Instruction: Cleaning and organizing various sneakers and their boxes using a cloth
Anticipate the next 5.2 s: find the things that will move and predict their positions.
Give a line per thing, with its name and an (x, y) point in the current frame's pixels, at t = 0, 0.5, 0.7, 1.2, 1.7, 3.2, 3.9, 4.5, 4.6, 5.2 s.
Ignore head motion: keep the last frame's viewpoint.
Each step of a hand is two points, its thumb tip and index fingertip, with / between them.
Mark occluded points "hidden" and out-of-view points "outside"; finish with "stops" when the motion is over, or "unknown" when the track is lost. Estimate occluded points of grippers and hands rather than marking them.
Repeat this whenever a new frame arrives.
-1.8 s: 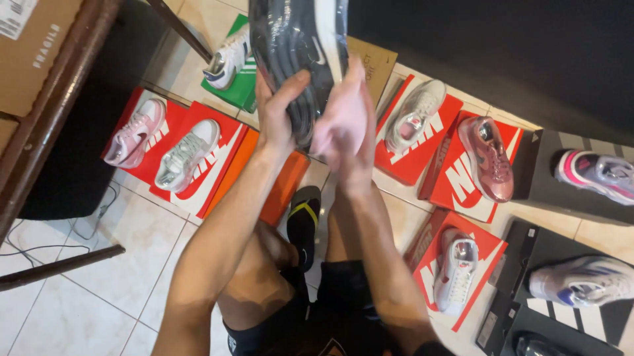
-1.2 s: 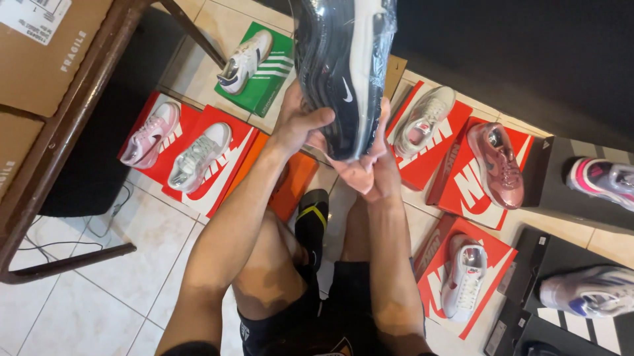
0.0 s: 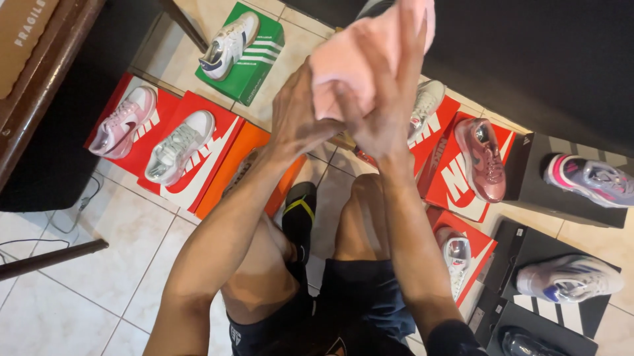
black plastic-wrapped sneaker: (369, 14) (341, 84) (345, 79) (377, 57) (280, 61) (344, 94) (330, 107) (313, 96) (306, 99) (273, 74)
pink cloth: (365, 59) (409, 71) (426, 96) (425, 99) (362, 98) (392, 174) (373, 202) (368, 130) (365, 135) (394, 86)
left hand: (349, 121)/(328, 63) (322, 88)/(349, 66) (327, 79)/(370, 67) (347, 78)/(277, 8) (286, 85)/(242, 7) (352, 98)/(333, 78) (345, 98)/(321, 97) (324, 99)/(295, 83) (320, 103)/(292, 96) (289, 100)/(262, 77)
right hand: (338, 81)/(365, 32) (405, 68)/(404, 40) (384, 103)/(412, 55) (365, 100)/(433, 72) (367, 93)/(358, 86) (381, 169)/(380, 150) (364, 196)/(368, 181) (345, 140)/(353, 125) (342, 145)/(351, 133) (373, 93)/(385, 76)

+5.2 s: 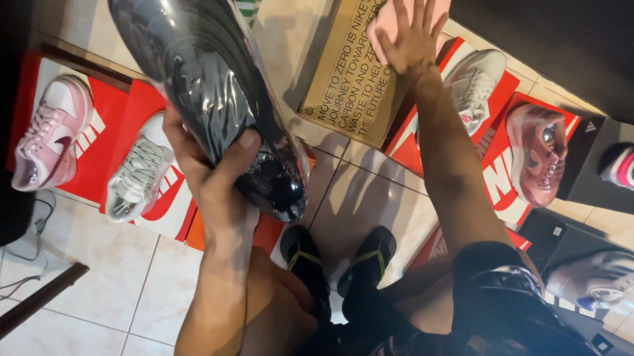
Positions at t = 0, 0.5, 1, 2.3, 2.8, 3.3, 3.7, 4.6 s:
black plastic-wrapped sneaker: (213, 94) (236, 75) (233, 62) (248, 60) (260, 51) (288, 49) (265, 48) (354, 61)
pink cloth: (404, 22) (324, 79) (393, 39) (313, 94) (366, 44) (411, 37) (334, 157) (363, 220)
left hand: (248, 145)/(194, 94) (257, 98)/(205, 56) (272, 107)/(193, 57) (305, 112)/(186, 58) (309, 108)/(199, 48) (328, 105)/(223, 35) (299, 81)/(219, 33) (365, 58)/(346, 54)
right hand: (374, 35)/(392, 2) (315, 115)/(306, 86) (359, 52)/(373, 21) (295, 133)/(284, 109) (348, 61)/(353, 29) (385, 52)/(398, 24) (341, 162)/(327, 161) (328, 226)/(328, 216)

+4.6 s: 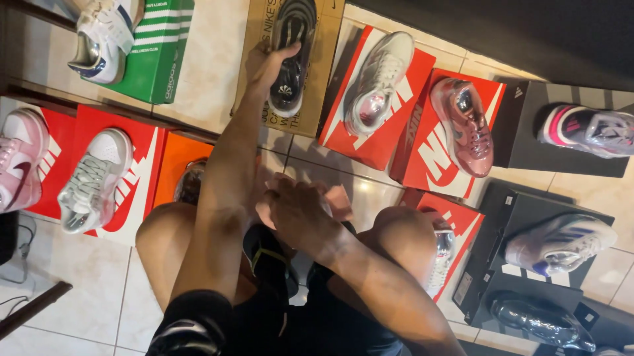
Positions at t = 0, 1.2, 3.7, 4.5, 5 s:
black plastic-wrapped sneaker: (291, 54) (279, 37) (233, 30) stops
pink cloth: (307, 203) (320, 188) (347, 202) (457, 209) (435, 232)
brown cardboard Nike shoebox: (290, 61) (290, 61) (242, 59) (237, 48) (237, 48)
left hand: (297, 50)/(284, 50) (284, 94)/(292, 37) (274, 103)/(281, 69) (403, 182)/(429, 196) (431, 244)/(434, 226)
right hand: (273, 211)/(273, 202) (289, 196)/(287, 193) (314, 206)/(315, 192) (439, 232)/(493, 197) (383, 337)/(454, 300)

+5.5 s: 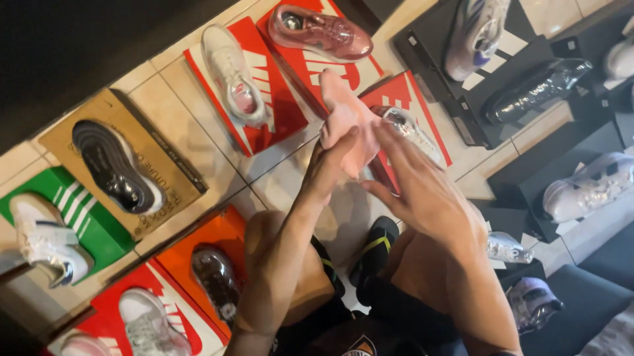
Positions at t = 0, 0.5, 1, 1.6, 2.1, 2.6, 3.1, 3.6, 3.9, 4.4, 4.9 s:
pink cloth: (347, 121) (300, 107) (249, 135) (252, 120) (261, 83) (264, 136) (260, 148) (248, 168) (236, 180) (235, 180) (291, 140)
left hand: (352, 135)/(355, 123) (292, 110)/(297, 107) (243, 142)/(237, 131) (259, 118)/(244, 113) (294, 119)/(254, 98) (546, 189)/(546, 162) (412, 130)/(361, 164) (506, 224)/(551, 224) (380, 223)/(374, 213) (298, 209)/(289, 202) (320, 176)/(308, 161)
right hand: (367, 186)/(379, 125) (435, 190)/(429, 181) (421, 205)/(410, 200) (377, 164)/(357, 131) (272, 80)/(263, 84) (274, 148)/(252, 129) (272, 160)/(250, 140) (262, 169)/(243, 160) (245, 181)/(230, 166) (244, 173)/(225, 162) (298, 143)/(281, 125)

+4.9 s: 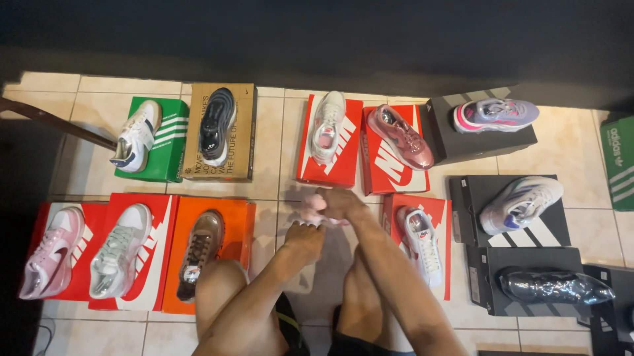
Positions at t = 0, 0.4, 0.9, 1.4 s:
pink cloth: (315, 209) (357, 209) (347, 192) (337, 192)
left hand: (316, 248)/(316, 232) (317, 240)/(319, 228) (321, 233)/(319, 217) (332, 158)/(308, 127)
right hand: (318, 213)/(316, 196) (355, 214)/(357, 200) (359, 204)/(356, 186) (350, 204)/(347, 187)

